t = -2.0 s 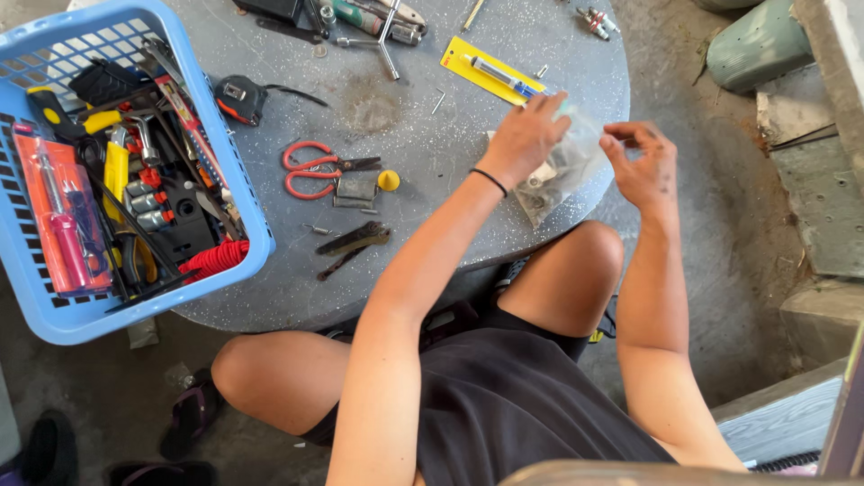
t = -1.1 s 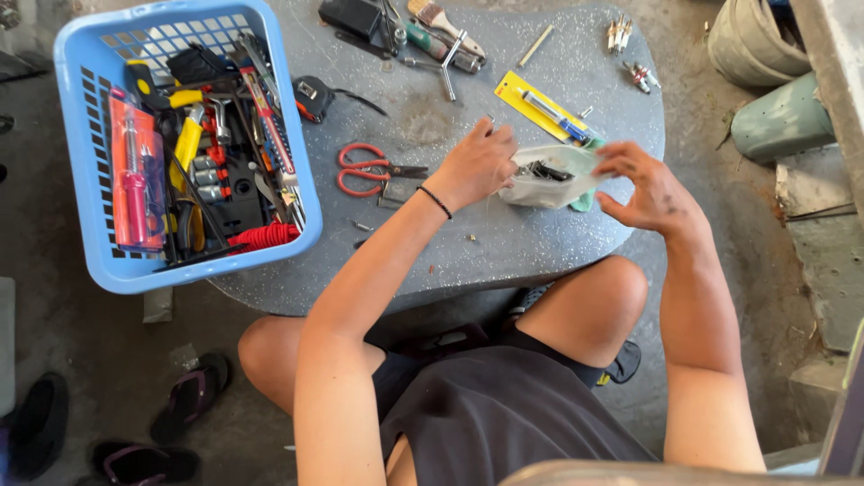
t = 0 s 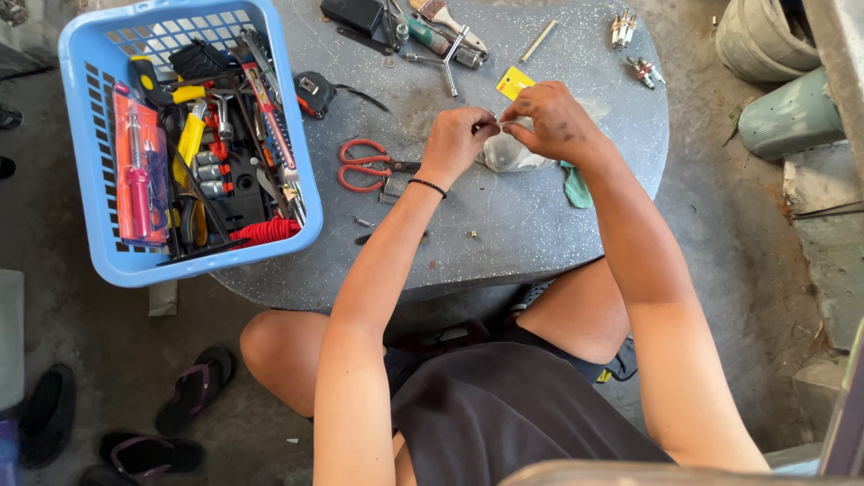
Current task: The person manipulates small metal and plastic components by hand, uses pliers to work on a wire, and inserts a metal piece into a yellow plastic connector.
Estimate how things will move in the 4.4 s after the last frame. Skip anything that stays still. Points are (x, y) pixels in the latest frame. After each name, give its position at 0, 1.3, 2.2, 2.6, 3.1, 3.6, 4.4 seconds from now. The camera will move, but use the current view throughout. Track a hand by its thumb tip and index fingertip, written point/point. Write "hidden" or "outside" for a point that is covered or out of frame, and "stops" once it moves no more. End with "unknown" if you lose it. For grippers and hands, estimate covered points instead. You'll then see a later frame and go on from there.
left hand: (496, 128)/(493, 124) (501, 137)/(504, 117) (497, 132)/(498, 109) (506, 133)/(501, 131) (500, 134)/(495, 132) (494, 126)/(484, 125) (444, 174)/(444, 152)
right hand: (506, 131)/(506, 122) (516, 138)/(515, 124) (561, 134)/(562, 118) (515, 134)/(517, 127) (562, 126)/(564, 124) (590, 122)/(592, 117) (503, 233)/(498, 219)

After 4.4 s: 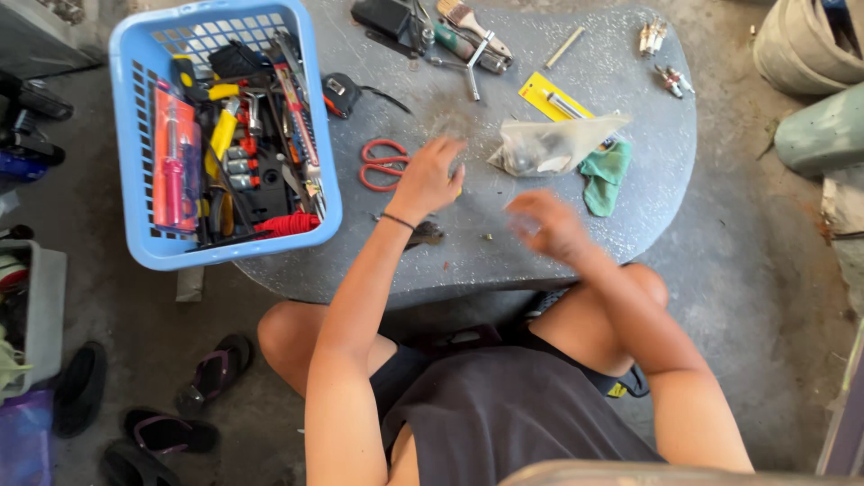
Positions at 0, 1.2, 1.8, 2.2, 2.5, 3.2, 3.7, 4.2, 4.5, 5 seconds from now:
green cloth: (605, 177) (605, 177) (605, 177) (605, 177) (605, 177) (605, 177) (605, 177) (605, 177) (605, 177) (604, 157)
small brass screw cap: (487, 236) (489, 187) (494, 182) (491, 180) (491, 178) hidden hidden hidden (488, 203) hidden
left hand: (461, 165)/(463, 143) (463, 189)/(470, 179) (465, 183)/(474, 173) (464, 181)/(473, 171) (466, 180)/(473, 169) (464, 182)/(469, 167) (467, 187)/(471, 172) (461, 192)/(469, 185) (460, 194)/(467, 189) (482, 209)/(485, 181)
right hand: (517, 227)/(512, 212) (495, 192)/(494, 183) (496, 187)/(498, 179) (494, 184)/(496, 175) (494, 177)/(499, 172) (493, 170)/(495, 178) (496, 178)/(499, 180) (489, 190)/(492, 181) (496, 200)/(499, 198) (615, 167)/(620, 161)

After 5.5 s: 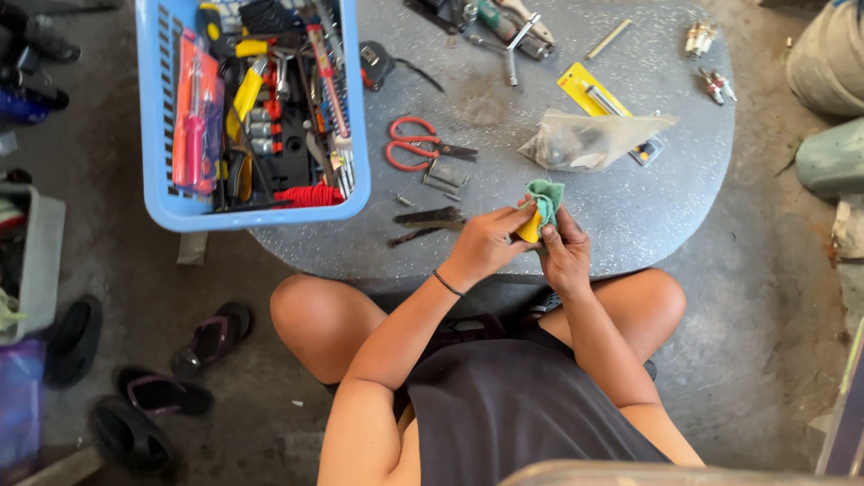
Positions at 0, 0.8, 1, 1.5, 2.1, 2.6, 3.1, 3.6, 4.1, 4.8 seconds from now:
yellow plastic cone: (531, 227) (438, 233) (387, 230) (387, 235) (452, 180) (476, 201) (465, 206) (460, 208) (481, 201) (489, 216)
green cloth: (545, 203) (540, 178) stops
small brass screw cap: hidden hidden (386, 232) (415, 210) (455, 181) (479, 199) (482, 199) (485, 198) (487, 198) (506, 215)
thin white string: hidden hidden hidden hidden (488, 150) (514, 184) (518, 190) (523, 181) (521, 194) (519, 208)
left hand: (535, 246)/(536, 202) (454, 234)/(445, 226) (404, 226)/(392, 216) (402, 236)/(389, 224) (481, 174)/(478, 153) (508, 196)/(509, 195) (494, 198)/(494, 208) (488, 199)/(490, 207) (482, 217)/(465, 177) (488, 231)/(481, 183)
right hand: (544, 228)/(545, 197) (491, 179)/(489, 168) (424, 149)/(418, 142) (421, 141)/(425, 141) (502, 145)/(505, 141) (528, 194)/(523, 170) (554, 177)/(544, 191) (568, 177)/(556, 176) (527, 198)/(520, 195) (510, 221)/(512, 211)

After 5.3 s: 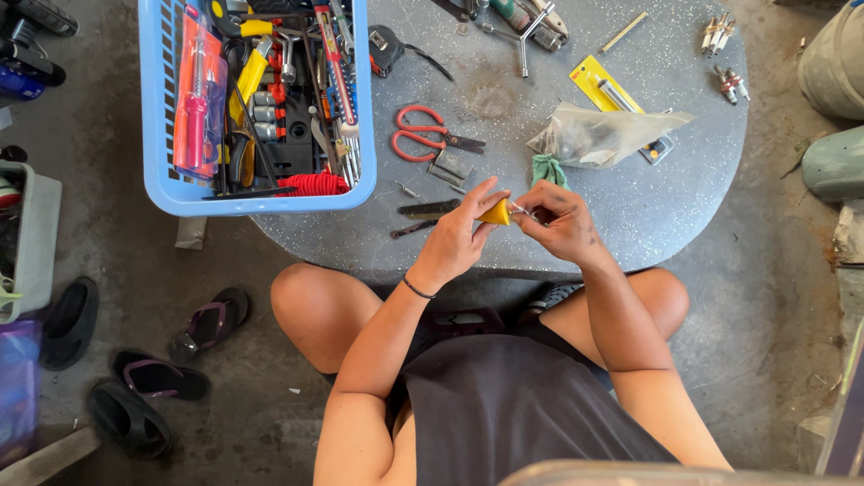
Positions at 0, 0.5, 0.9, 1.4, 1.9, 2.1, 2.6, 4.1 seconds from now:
yellow plastic cone: (495, 212) (495, 209) (496, 210) (497, 210) (501, 207) (504, 200) (498, 185) (492, 185)
small brass screw cap: (512, 212) (511, 207) (512, 208) (512, 208) (516, 205) (522, 199) (559, 173) (511, 216)
thin white string: (522, 211) (525, 205) (523, 205) (518, 203) (523, 198) (527, 200) (541, 222) (550, 205)
left hand: (493, 229)/(492, 178) (495, 226)/(491, 173) (496, 227)/(493, 173) (496, 226)/(492, 174) (498, 219)/(506, 187) (504, 215)/(511, 184) (497, 195)/(488, 189) (503, 220)/(512, 215)
right hand: (517, 217)/(517, 211) (519, 210)/(518, 196) (515, 212)/(516, 201) (517, 211)/(516, 205) (518, 206)/(517, 200) (520, 202)/(519, 194) (565, 174)/(560, 180) (609, 176)/(602, 180)

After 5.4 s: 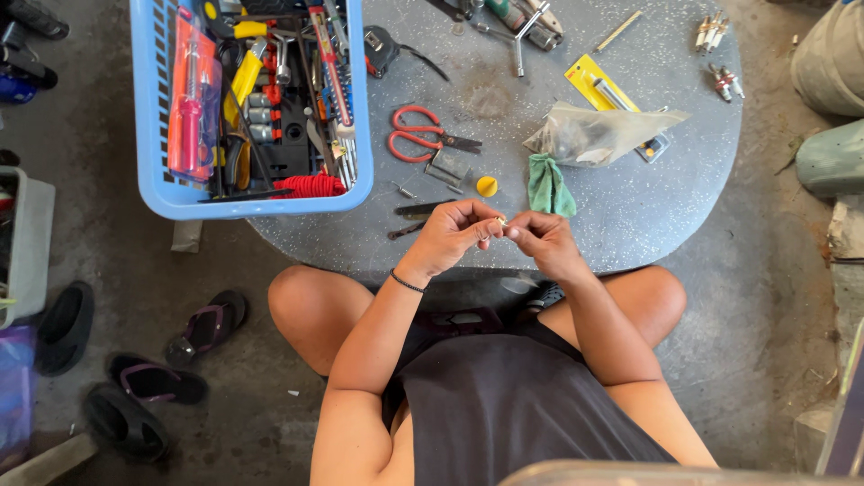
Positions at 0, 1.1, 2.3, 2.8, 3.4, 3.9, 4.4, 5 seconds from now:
small brass screw cap: (502, 221) (466, 208) (497, 233) (495, 228) (493, 222) (498, 224) stops
left hand: (495, 225)/(500, 222) (466, 212)/(460, 208) (492, 242)/(496, 237) (493, 233)/(499, 231) (489, 232)/(490, 218) (499, 238)/(494, 239) (495, 229)/(493, 215) (487, 239)/(490, 222)
right hand: (513, 229)/(508, 229) (519, 210)/(519, 204) (523, 228)/(515, 229) (504, 228)/(494, 217) (511, 231)/(513, 226) (506, 244)/(506, 236) (512, 227)/(514, 226) (510, 231)/(512, 228)

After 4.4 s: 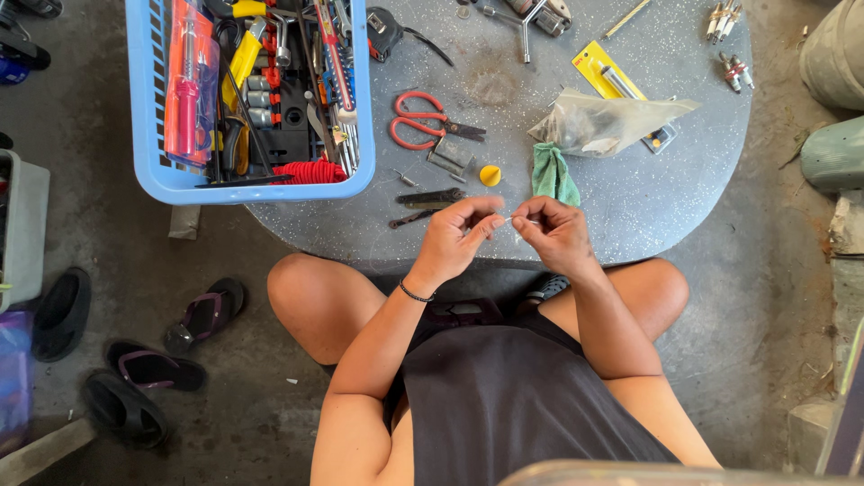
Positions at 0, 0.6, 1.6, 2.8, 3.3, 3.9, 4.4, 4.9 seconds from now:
small brass screw cap: (506, 220) (500, 223) (504, 231) (544, 235) (522, 233) (517, 231) hidden hidden
thin white string: (514, 227) (507, 222) (510, 232) (538, 239) (530, 237) (521, 233) (546, 281) (586, 331)
left hand: (499, 222)/(498, 208) (490, 232)/(494, 215) (500, 243)/(496, 229) (527, 250)/(526, 238) (508, 238)/(515, 228) (507, 236)/(510, 224) (476, 226)/(482, 223) (468, 226)/(476, 222)
right hand: (516, 220)/(518, 220) (514, 225)/(516, 221) (511, 232)/(514, 227) (557, 238)/(547, 228) (519, 251)/(522, 218) (524, 235)/(528, 228) (581, 337)/(583, 342) (689, 481)/(664, 467)

